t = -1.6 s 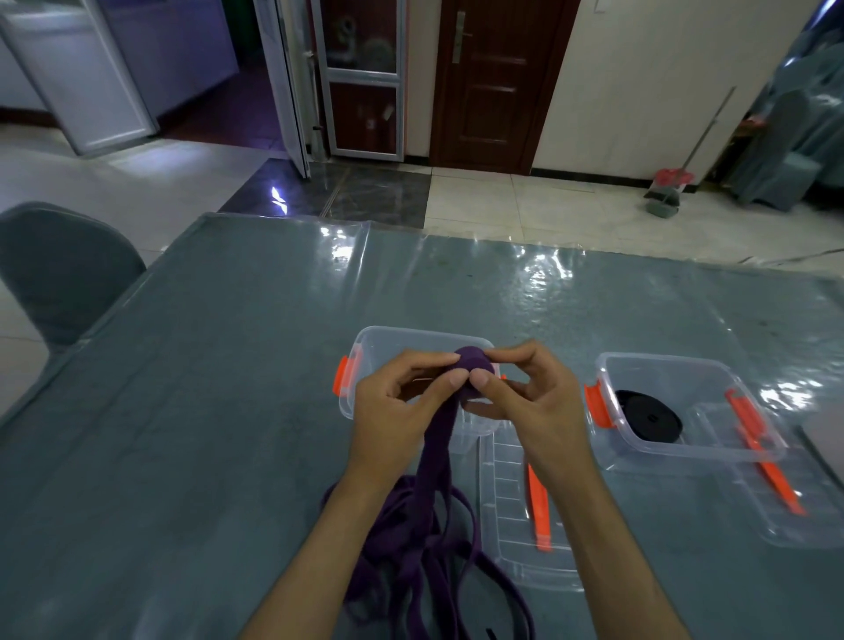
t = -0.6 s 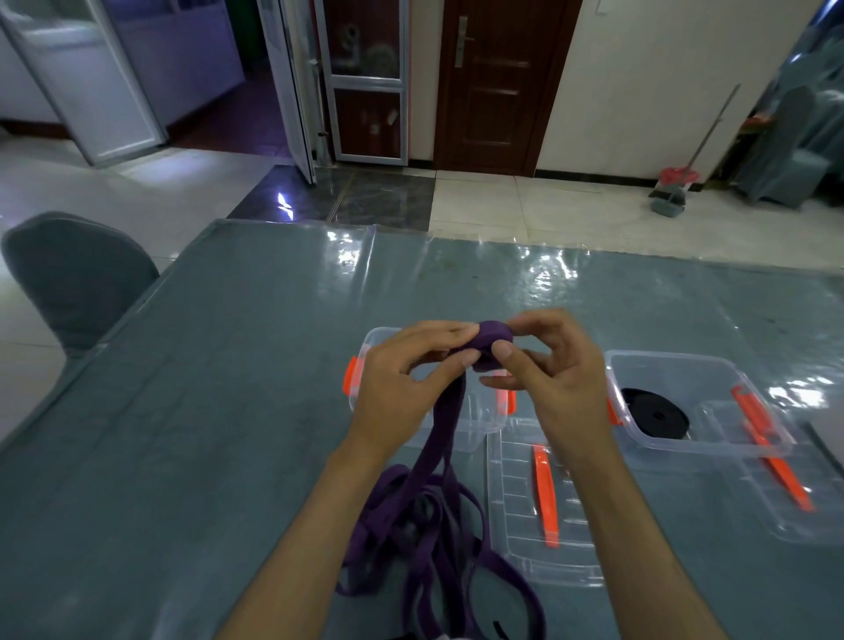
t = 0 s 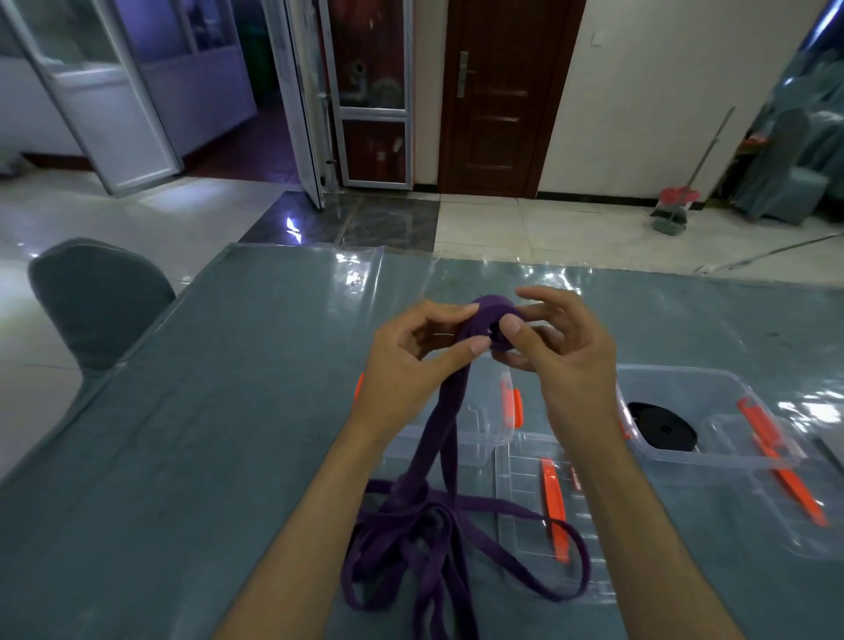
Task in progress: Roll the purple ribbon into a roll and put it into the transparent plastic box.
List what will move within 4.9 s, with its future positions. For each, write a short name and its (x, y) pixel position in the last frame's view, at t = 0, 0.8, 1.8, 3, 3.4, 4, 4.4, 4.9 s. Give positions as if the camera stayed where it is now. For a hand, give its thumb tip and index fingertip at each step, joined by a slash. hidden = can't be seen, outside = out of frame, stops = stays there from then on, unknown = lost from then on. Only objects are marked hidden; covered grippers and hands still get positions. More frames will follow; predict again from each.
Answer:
purple ribbon: (488, 325) (480, 382) (437, 318) (461, 318) (464, 331) (462, 349) (466, 333) (465, 333)
left hand: (479, 336)/(475, 304) (467, 392)/(471, 351) (418, 311)/(413, 277) (442, 323)/(444, 291) (447, 328)/(442, 301) (456, 352)/(458, 315) (450, 344)/(443, 300) (450, 323)/(439, 292)
right hand: (510, 318)/(517, 297) (497, 377)/(509, 373) (448, 311)/(475, 306) (463, 312)/(477, 286) (474, 315)/(488, 301) (468, 347)/(484, 334) (472, 333)/(490, 315) (478, 325)/(501, 307)

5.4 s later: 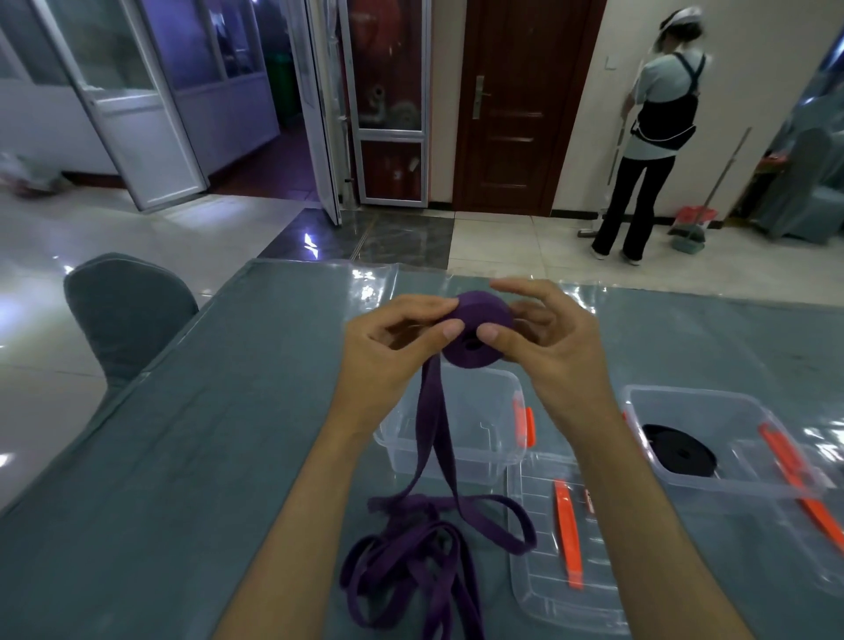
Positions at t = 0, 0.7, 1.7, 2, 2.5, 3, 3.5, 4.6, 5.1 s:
purple ribbon: (475, 330) (478, 342) (466, 326) (465, 320) (469, 344) (467, 328) (459, 353) (464, 347) (470, 359)
left hand: (457, 327)/(456, 296) (459, 346)/(453, 312) (443, 331)/(443, 293) (441, 333)/(443, 289) (446, 337)/(438, 301) (441, 331)/(438, 287) (443, 345)/(435, 314) (445, 338)/(429, 305) (441, 349)/(436, 325)
right hand: (482, 326)/(495, 281) (492, 334)/(502, 289) (481, 326)/(499, 304) (484, 321)/(500, 290) (484, 330)/(509, 312) (485, 318)/(497, 280) (475, 345)/(491, 320) (483, 347)/(500, 315) (482, 341)/(500, 314)

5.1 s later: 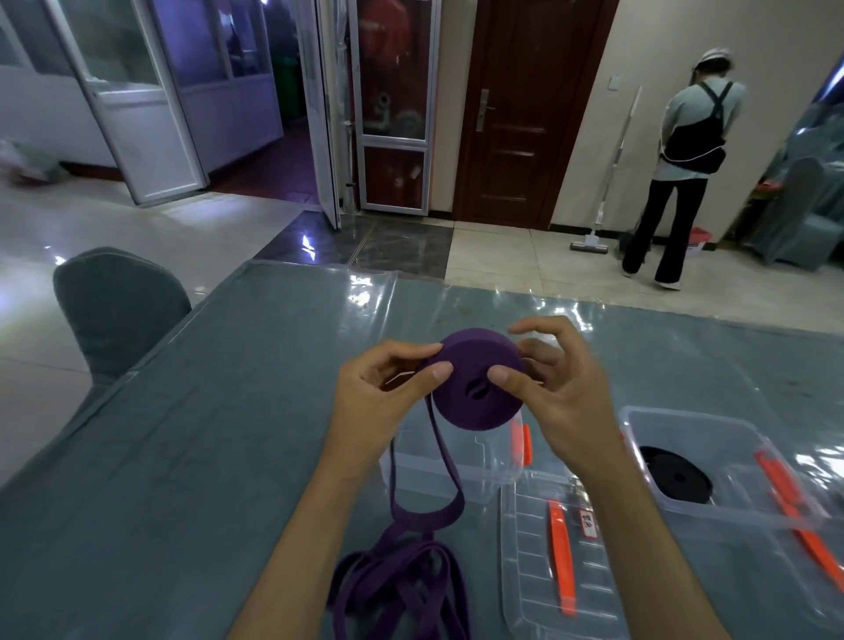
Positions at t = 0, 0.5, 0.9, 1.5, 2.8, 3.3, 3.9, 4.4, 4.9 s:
purple ribbon: (476, 379) (469, 367) (447, 383) (464, 408) (473, 416) (465, 427) (470, 435) (483, 416) (464, 419)
left hand: (446, 367)/(441, 341) (440, 370)/(432, 331) (420, 369)/(407, 341) (446, 399)/(420, 376) (439, 422)/(441, 376) (438, 406)/(434, 381) (443, 399)/(438, 386) (445, 404)/(441, 390) (450, 398)/(436, 387)
right hand: (489, 361)/(509, 333) (492, 361)/(502, 333) (470, 375)/(485, 366) (478, 383)/(485, 368) (489, 407)/(495, 374) (474, 425)/(498, 387) (470, 428)/(490, 378) (485, 405)/(503, 372) (465, 399)/(485, 386)

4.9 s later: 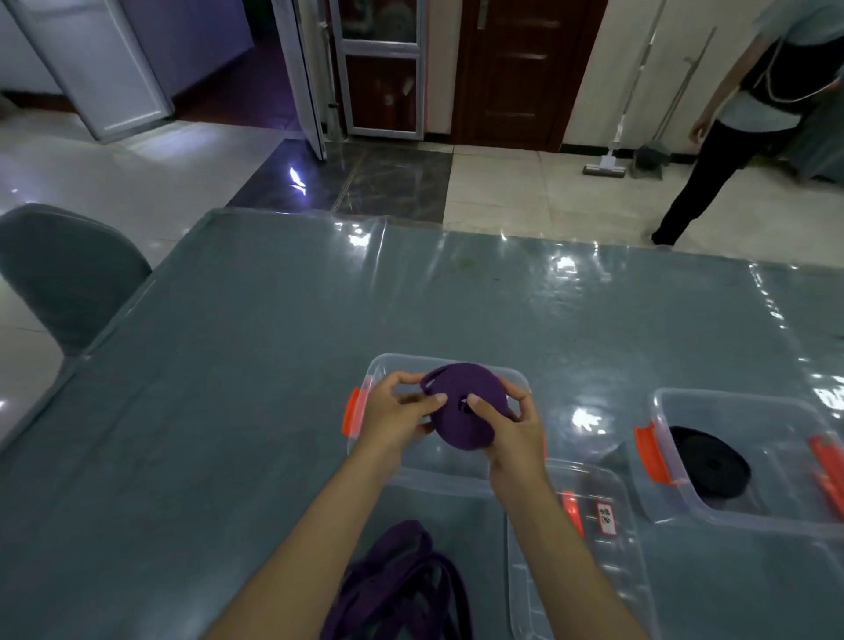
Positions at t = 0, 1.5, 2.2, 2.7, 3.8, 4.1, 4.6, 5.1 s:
purple ribbon: (466, 405) (437, 441) stops
purple ribbon: (402, 587) (402, 587) (412, 608) (413, 608) (472, 636) (434, 622) (392, 548) (394, 502)
left hand: (446, 400)/(429, 384) (411, 441)/(423, 419) (337, 638)/(339, 606) outside outside/(479, 615) (490, 637)/(473, 526) (412, 503)/(415, 490) (403, 531)/(393, 496)
right hand: (465, 402)/(490, 381) (462, 464)/(458, 443) outside outside (543, 634)/(525, 600) (519, 560)/(481, 550) (463, 520)/(428, 463) (429, 514)/(443, 473)

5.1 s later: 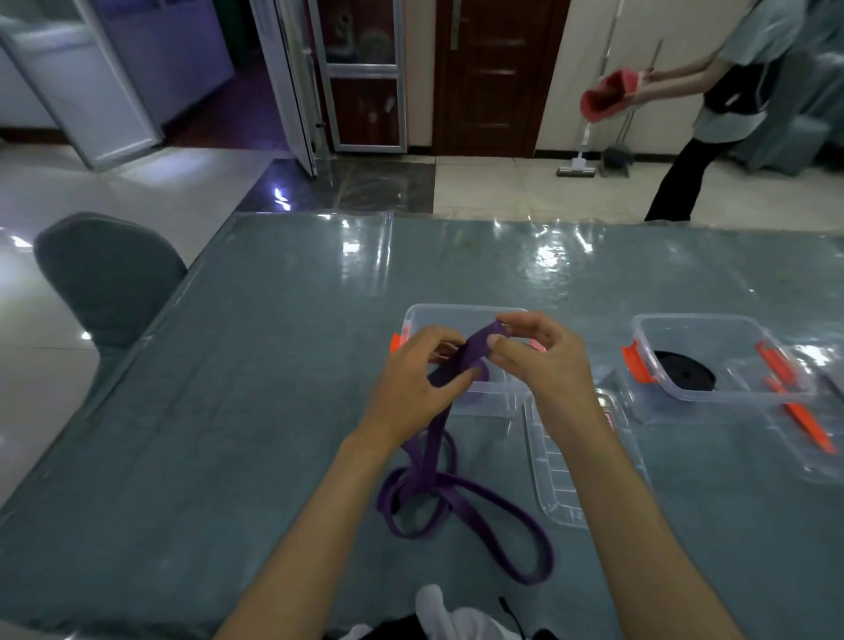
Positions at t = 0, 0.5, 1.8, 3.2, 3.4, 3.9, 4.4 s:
purple ribbon: (455, 372) (453, 363) (440, 319) (454, 308) (438, 312) (436, 333) (425, 339)
left hand: (471, 368)/(462, 346) (471, 368)/(462, 341) (456, 328)/(452, 304) (453, 328)/(449, 299) (441, 321)/(434, 298) (448, 330)/(442, 309) (441, 349)/(430, 318)
right hand: (492, 341)/(498, 320) (485, 332)/(489, 326) (469, 318)/(450, 328) (474, 322)/(480, 308) (457, 333)/(469, 325) (461, 333)/(475, 339) (448, 336)/(453, 329)

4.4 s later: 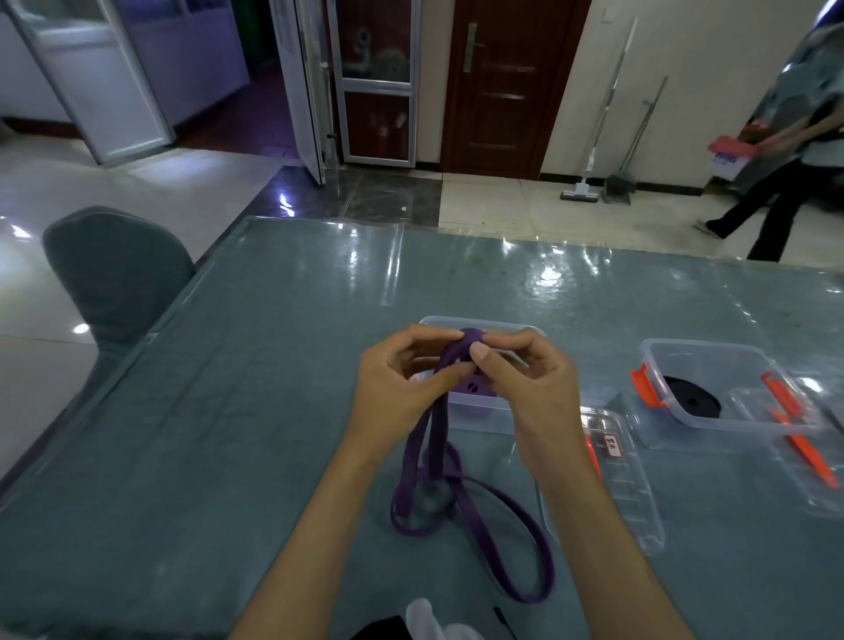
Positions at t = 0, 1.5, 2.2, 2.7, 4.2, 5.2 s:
purple ribbon: (464, 351) (475, 314) (484, 299) (479, 309) (478, 299) (489, 297)
left hand: (470, 362)/(461, 331) (465, 309)/(461, 284) (473, 297)/(467, 272) (470, 309)/(463, 275) (457, 306)/(453, 275) (465, 318)/(465, 273)
right hand: (477, 350)/(482, 343) (485, 316)/(505, 314) (497, 288)/(511, 269) (491, 300)/(505, 294) (492, 294)/(505, 271) (504, 282)/(518, 265)

